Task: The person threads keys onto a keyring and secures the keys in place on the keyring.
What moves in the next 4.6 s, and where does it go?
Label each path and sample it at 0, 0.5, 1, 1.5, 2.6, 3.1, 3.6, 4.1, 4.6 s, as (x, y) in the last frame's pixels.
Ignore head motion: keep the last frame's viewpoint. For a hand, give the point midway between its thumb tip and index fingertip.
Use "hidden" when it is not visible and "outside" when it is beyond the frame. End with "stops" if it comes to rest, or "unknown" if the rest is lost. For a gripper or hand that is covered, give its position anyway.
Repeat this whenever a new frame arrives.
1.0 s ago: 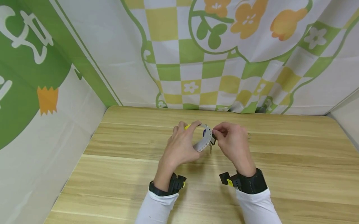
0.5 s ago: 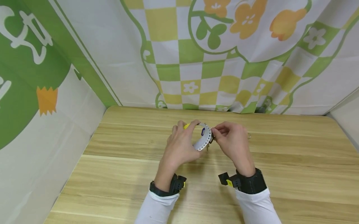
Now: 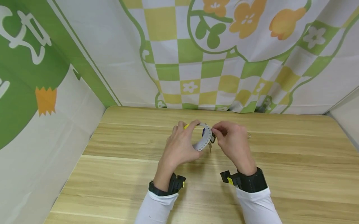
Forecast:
key with yellow tag: hidden hidden hidden hidden (240, 131) (241, 132) (244, 127) (225, 133) (214, 136)
right hand: (207, 128) (206, 128) (206, 127) (211, 125) (238, 128) (241, 133) (238, 120) (224, 122) (213, 127)

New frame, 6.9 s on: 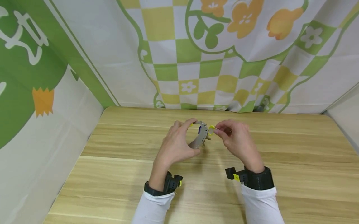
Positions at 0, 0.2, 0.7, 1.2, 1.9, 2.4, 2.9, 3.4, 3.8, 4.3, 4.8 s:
key with yellow tag: (211, 130) (214, 137) (212, 133) (211, 138) (208, 139) (208, 140) (205, 137) (207, 139) (206, 140) (205, 135) (206, 136)
right hand: (209, 130) (209, 130) (211, 126) (207, 128) (205, 129) (203, 131) (202, 130) (203, 130) (203, 131) (202, 127) (203, 127)

